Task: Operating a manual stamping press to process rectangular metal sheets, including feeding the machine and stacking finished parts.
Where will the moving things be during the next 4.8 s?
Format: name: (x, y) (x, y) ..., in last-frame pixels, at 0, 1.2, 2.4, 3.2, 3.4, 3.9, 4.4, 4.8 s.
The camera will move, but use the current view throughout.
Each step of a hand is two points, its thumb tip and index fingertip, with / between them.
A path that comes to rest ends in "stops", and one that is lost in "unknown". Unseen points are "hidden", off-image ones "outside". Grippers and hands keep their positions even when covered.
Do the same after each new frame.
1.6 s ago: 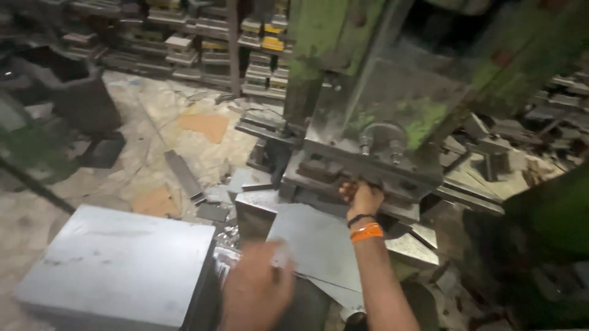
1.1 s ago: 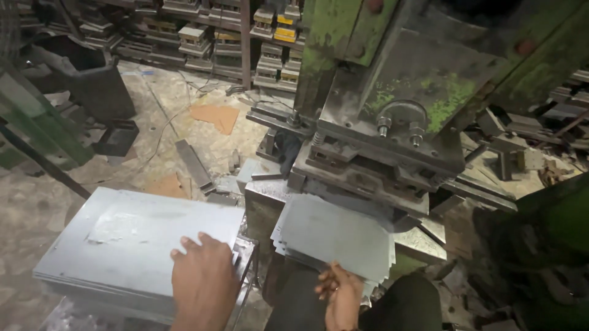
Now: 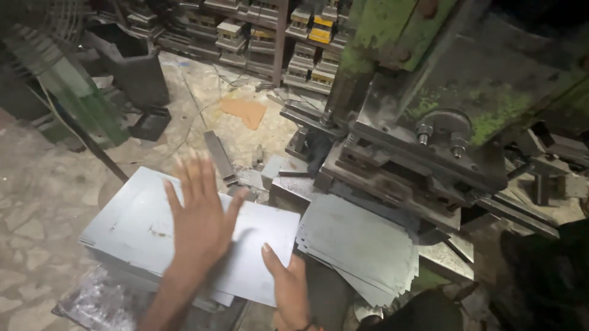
grey rectangular metal sheet: (230, 244) (220, 239) (373, 238) (394, 197) (397, 179) (399, 174) (407, 178) (404, 177)
left hand: (244, 191)/(203, 156) (188, 203)/(166, 173) (359, 254)/(366, 258) (365, 262)/(371, 250) (363, 270)/(370, 263) (371, 290)/(377, 283) (370, 298)/(377, 288) (368, 296)/(372, 292)
right hand: (268, 252)/(258, 252) (276, 253)/(273, 242) (366, 311)/(361, 301) (390, 219)/(394, 223) (391, 182)/(382, 188) (396, 180)/(393, 183) (403, 187)/(392, 192) (400, 185)/(390, 191)

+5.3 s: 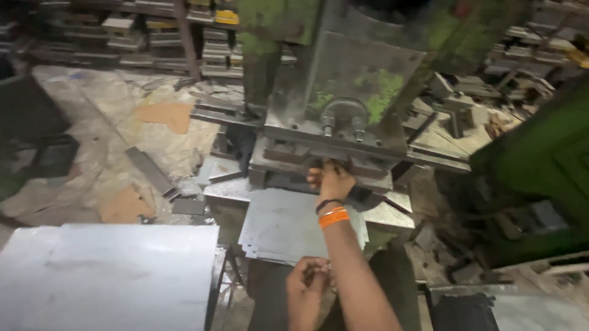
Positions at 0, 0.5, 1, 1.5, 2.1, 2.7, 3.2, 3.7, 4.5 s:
grey rectangular metal sheet: (327, 160) (320, 170) (312, 210) (290, 225) stops
grey rectangular metal sheet: (129, 274) (129, 274) (129, 274) (160, 274) (241, 256) (316, 206) (324, 160) (332, 151) (294, 244)
left hand: (324, 272)/(326, 266) (156, 233)/(153, 217) (70, 210)/(53, 188) (230, 244)/(194, 214) (91, 243)/(165, 199) (274, 221)/(276, 214) (281, 223)/(289, 214) (296, 241)/(305, 231) (298, 248)/(306, 240)
right hand: (329, 159)/(325, 165) (321, 217)/(316, 211) (315, 233)/(304, 246) (263, 277)/(254, 258) (311, 266)/(303, 248) (322, 261)/(318, 237) (329, 168)/(320, 171) (324, 159)/(318, 157) (327, 157)/(319, 167)

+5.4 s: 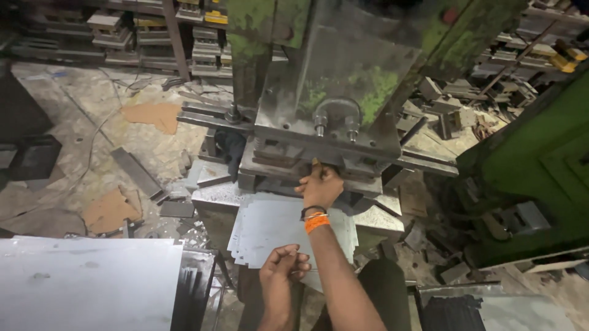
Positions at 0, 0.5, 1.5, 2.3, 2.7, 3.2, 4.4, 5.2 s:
grey rectangular metal sheet: (87, 285) (87, 285) (255, 242) (318, 197) (324, 160) (331, 159) hidden (286, 244)
left hand: (292, 255)/(296, 247) (262, 252)/(268, 240) (185, 266)/(180, 237) (264, 203)/(262, 196) (261, 219)/(265, 211) (284, 249)/(289, 240) (293, 245)/(296, 237) (154, 243)/(94, 212)
right hand: (317, 162)/(309, 174) (316, 165)/(312, 167) (322, 253)/(322, 245) (316, 223)/(313, 227) (314, 159)/(308, 165) (322, 157)/(315, 169) (317, 168)/(315, 168) (185, 291)/(185, 275)

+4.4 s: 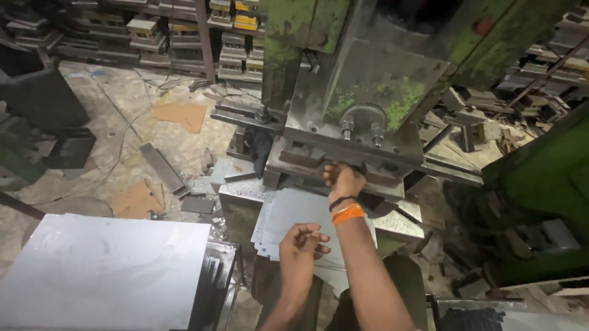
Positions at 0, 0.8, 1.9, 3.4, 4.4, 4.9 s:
grey rectangular metal sheet: (110, 274) (137, 254) (175, 278) (241, 249) (339, 179) (342, 152)
left hand: (314, 237)/(318, 229) (186, 221)/(136, 186) (227, 237)/(182, 199) (32, 253)/outside (283, 181)/(287, 181) (299, 232)/(305, 228)
right hand: (341, 164)/(339, 165) (211, 268)/(210, 254) (234, 283)/(233, 277) (309, 239)/(307, 228) (333, 192)/(336, 199) (332, 152)/(330, 161)

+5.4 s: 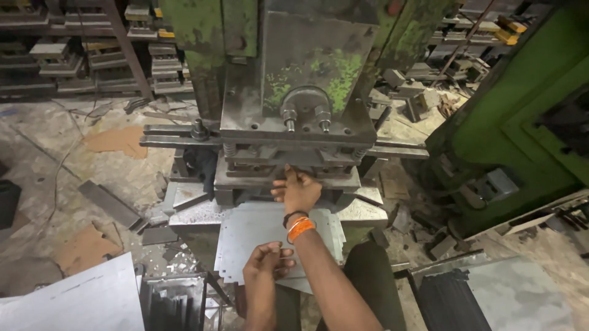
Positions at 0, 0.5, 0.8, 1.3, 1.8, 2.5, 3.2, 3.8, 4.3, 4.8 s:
grey rectangular metal sheet: (296, 156) (289, 157) (289, 157) (282, 187) (273, 228) (265, 246) stops
grey rectangular metal sheet: (78, 302) (78, 302) (78, 302) (78, 302) (78, 302) (200, 255) (293, 186) (299, 161) (298, 157) (290, 159)
left hand: (274, 255)/(279, 246) (268, 246)/(275, 240) (264, 232)/(270, 228) (255, 233)/(260, 228) (132, 248)/(126, 227) (135, 280)/(85, 272) (240, 206)/(228, 195) (270, 241)/(268, 228) (267, 241)/(267, 230) (265, 237)/(263, 227)
right hand: (289, 167)/(285, 177) (285, 167)/(280, 175) (283, 166)/(279, 178) (288, 165)/(283, 163) (289, 248)/(290, 275) (273, 266)/(260, 246) (291, 206)/(295, 201) (292, 171)/(288, 168) (290, 168)/(286, 178) (287, 167)/(284, 177)

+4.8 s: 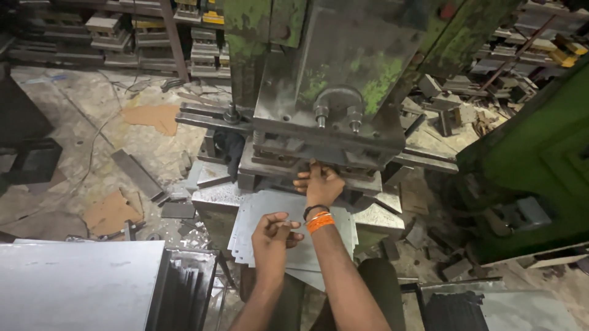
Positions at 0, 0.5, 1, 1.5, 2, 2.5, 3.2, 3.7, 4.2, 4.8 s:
grey rectangular metal sheet: (320, 154) (305, 185) (283, 230) (294, 241) stops
grey rectangular metal sheet: (78, 287) (78, 287) (68, 301) (189, 252) (311, 196) (326, 157) (331, 156) (324, 156) (321, 169) (316, 187)
left hand: (286, 226)/(285, 217) (275, 223)/(274, 213) (96, 263)/(27, 254) (116, 258)/(83, 253) (273, 205)/(275, 197) (271, 214)/(285, 217) (286, 228)/(293, 225) (283, 226)/(290, 223) (276, 221)/(283, 218) (228, 216)/(233, 208)
right hand: (316, 161)/(311, 171) (319, 165)/(315, 165) (287, 247)/(291, 283) (268, 266)/(264, 254) (325, 225)/(322, 227) (317, 165)/(317, 161) (323, 163)/(318, 169) (318, 167)/(311, 169) (313, 169)/(309, 167) (319, 207)/(317, 217)

